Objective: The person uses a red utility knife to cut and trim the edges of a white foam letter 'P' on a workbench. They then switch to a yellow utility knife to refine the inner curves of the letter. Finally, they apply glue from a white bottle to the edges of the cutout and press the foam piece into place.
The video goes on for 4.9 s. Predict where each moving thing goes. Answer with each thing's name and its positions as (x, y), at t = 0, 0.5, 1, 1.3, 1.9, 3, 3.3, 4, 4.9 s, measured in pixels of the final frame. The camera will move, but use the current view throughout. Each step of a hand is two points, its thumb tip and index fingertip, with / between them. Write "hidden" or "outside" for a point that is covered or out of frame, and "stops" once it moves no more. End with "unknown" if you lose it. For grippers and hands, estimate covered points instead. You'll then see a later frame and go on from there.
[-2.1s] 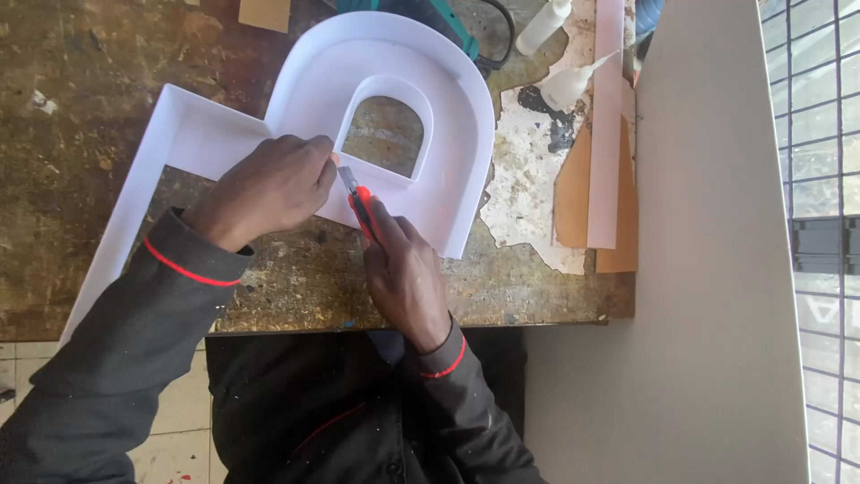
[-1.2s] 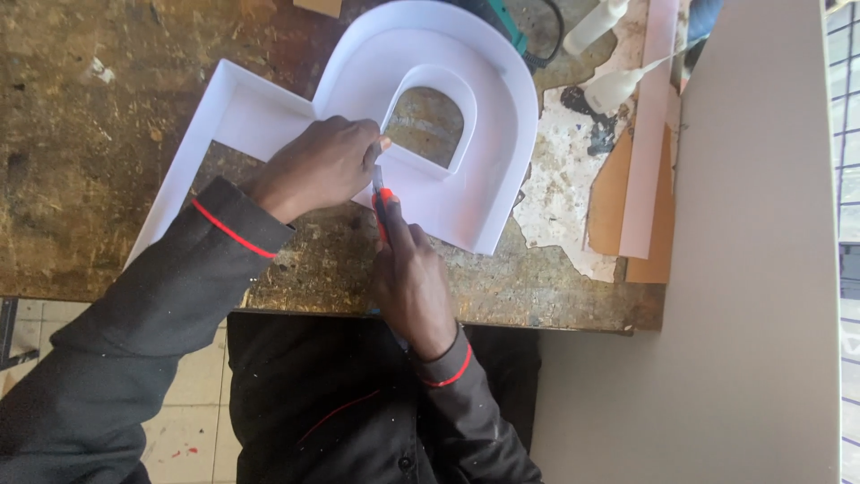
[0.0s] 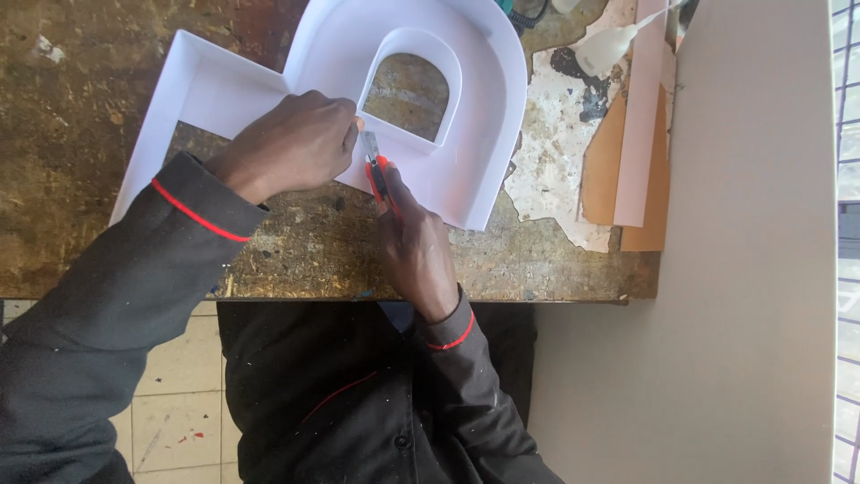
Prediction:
red utility knife: (376, 175) (384, 190) (401, 172) (404, 171) (407, 190) (439, 188) (420, 176) (405, 190) (401, 197)
white foam letter P: (376, 114) (380, 119) (398, 110) (409, 110) stops
left hand: (359, 126)/(330, 149) (342, 126)/(342, 139) (382, 120)/(368, 135) (391, 121)/(372, 139) (396, 117)/(365, 149) (400, 123)/(373, 148) (395, 132)/(365, 156) (391, 126)/(376, 150) (386, 126)/(378, 149)
right hand: (388, 209)/(385, 160) (393, 219)/(388, 172) (407, 205)/(402, 155) (403, 218)/(405, 153) (412, 240)/(412, 176) (452, 224)/(452, 171) (430, 201)/(429, 159) (421, 224)/(418, 177) (411, 242)/(408, 184)

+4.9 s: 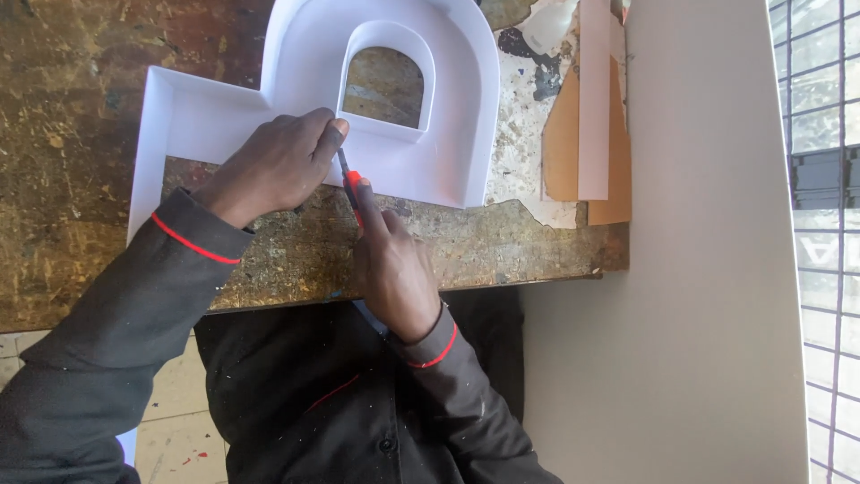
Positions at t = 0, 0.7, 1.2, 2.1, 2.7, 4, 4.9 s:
red utility knife: (355, 192) (369, 168) (369, 164) (328, 200) outside (464, 127) (498, 214)
yellow utility knife: hidden hidden hidden hidden outside (227, 72) (536, 62)
left hand: (333, 123)/(331, 147) (335, 127)/(334, 142) (330, 122)/(332, 142) (268, 151)/(278, 155) outside (247, 61)/(263, 66) (370, 76)/(369, 57)
right hand: (371, 236)/(360, 179) (390, 196)/(376, 152) (386, 189)/(372, 141) (319, 230)/(334, 174) outside (427, 148)/(436, 124) (478, 243)/(519, 187)

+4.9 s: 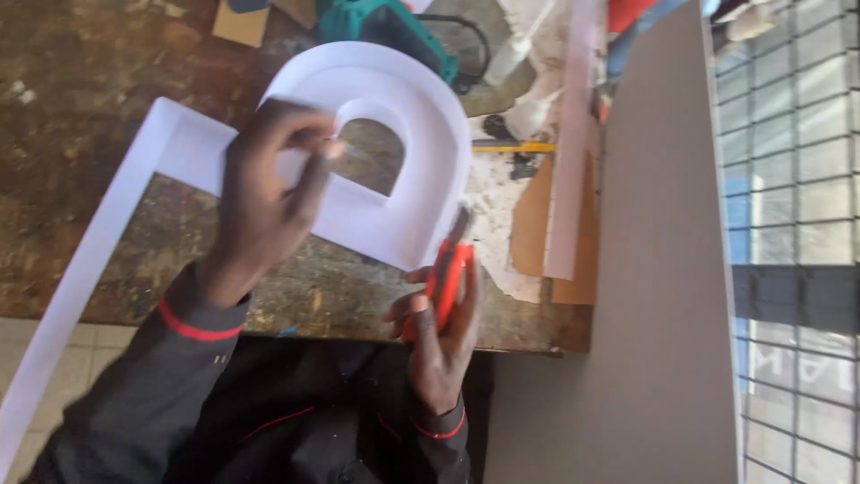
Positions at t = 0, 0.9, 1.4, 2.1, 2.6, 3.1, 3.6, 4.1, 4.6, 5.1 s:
red utility knife: (447, 276) (318, 218) (297, 245) (328, 213) (329, 229) (316, 234) (312, 243) (324, 238) (308, 242) (330, 212)
white foam letter P: (343, 168) (331, 169) (332, 165) stops
left hand: (336, 139)/(336, 123) (297, 201)/(311, 173) (301, 200)/(312, 173) (296, 190)/(307, 173) (295, 187)/(310, 178) (298, 185)/(314, 174) (290, 179)/(308, 174) (293, 173)/(312, 174) (295, 177)/(311, 173) (297, 179)/(312, 173)
right hand: (422, 300)/(472, 253) (327, 254)/(327, 197) (301, 288)/(304, 226) (338, 247)/(334, 202) (336, 252)/(337, 207) (320, 251)/(332, 211) (314, 241)/(330, 206) (323, 247)/(339, 210) (312, 246)/(329, 208) (337, 237)/(339, 197)

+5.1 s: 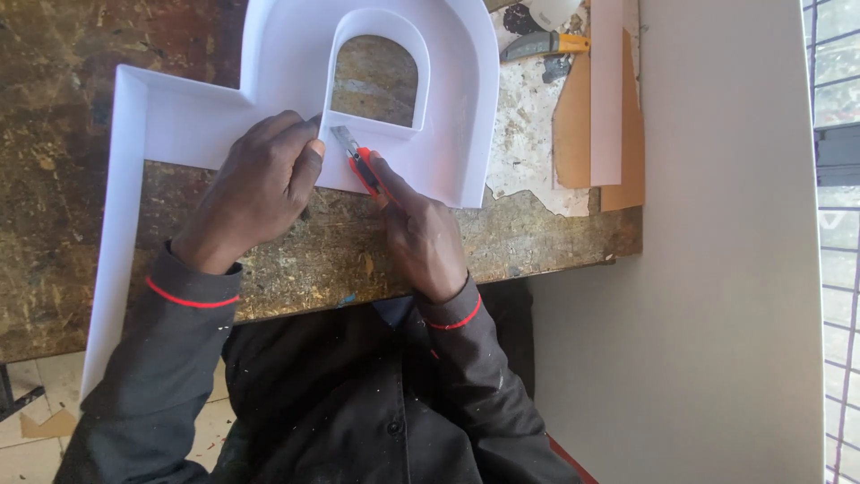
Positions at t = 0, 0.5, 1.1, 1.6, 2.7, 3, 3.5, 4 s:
red utility knife: (364, 171) (362, 181) (370, 174) (366, 151) (368, 155) (365, 173) (381, 185) (367, 161)
left hand: (319, 141)/(328, 128) (316, 141)/(329, 129) (327, 161)/(324, 127) (323, 159)/(325, 127) (322, 161)/(328, 132) (322, 157)/(331, 132) (314, 158)/(326, 134) (320, 153)/(329, 130)
right hand: (379, 197)/(371, 152) (377, 201)/(361, 158) (391, 205)/(370, 157) (395, 185)/(365, 140) (392, 188)/(365, 143) (376, 199)/(357, 149) (390, 204)/(381, 162) (392, 197)/(372, 150)

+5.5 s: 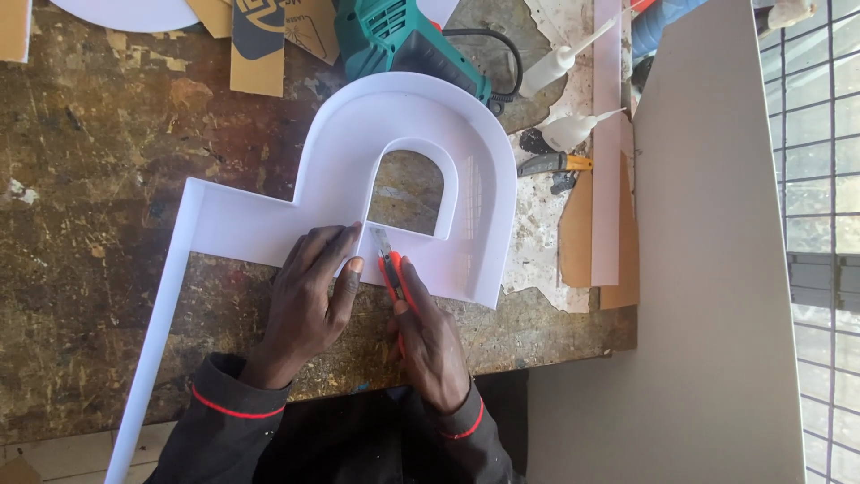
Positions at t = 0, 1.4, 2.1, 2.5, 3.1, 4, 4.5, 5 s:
red utility knife: (394, 278) (390, 286) (382, 291) (378, 319) (379, 299) (378, 305) (377, 306) (389, 318)
right hand: (399, 304)/(406, 255) (391, 295)/(396, 249) (382, 301)/(387, 252) (372, 338)/(382, 265) (375, 316)/(386, 254) (373, 319)/(380, 256) (376, 315)/(377, 252) (389, 332)/(395, 274)

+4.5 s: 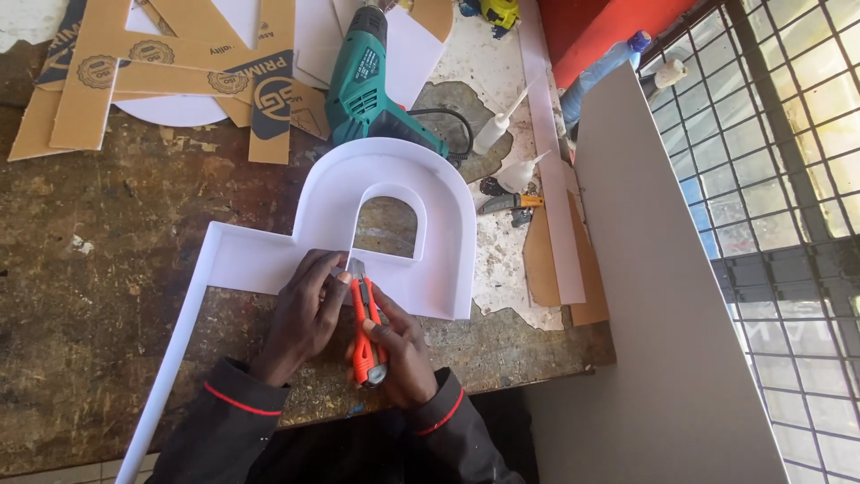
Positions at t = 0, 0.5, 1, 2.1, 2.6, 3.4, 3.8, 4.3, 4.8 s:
red utility knife: (364, 320) (374, 328) (367, 314) (373, 308) (375, 306) (406, 316) (378, 302) (385, 296) (385, 301)
left hand: (342, 275)/(351, 259) (344, 279)/(350, 262) (340, 291)/(348, 254) (345, 282)/(345, 251) (343, 280)/(348, 256) (344, 286)/(345, 257) (339, 290)/(346, 256) stops
right hand: (362, 324)/(364, 277) (373, 338)/(378, 292) (365, 316)/(370, 278) (373, 316)/(375, 275) (373, 318)/(371, 272) (415, 344)/(412, 297) (391, 331)/(371, 293) (403, 321)/(373, 299) (421, 332)/(371, 293)

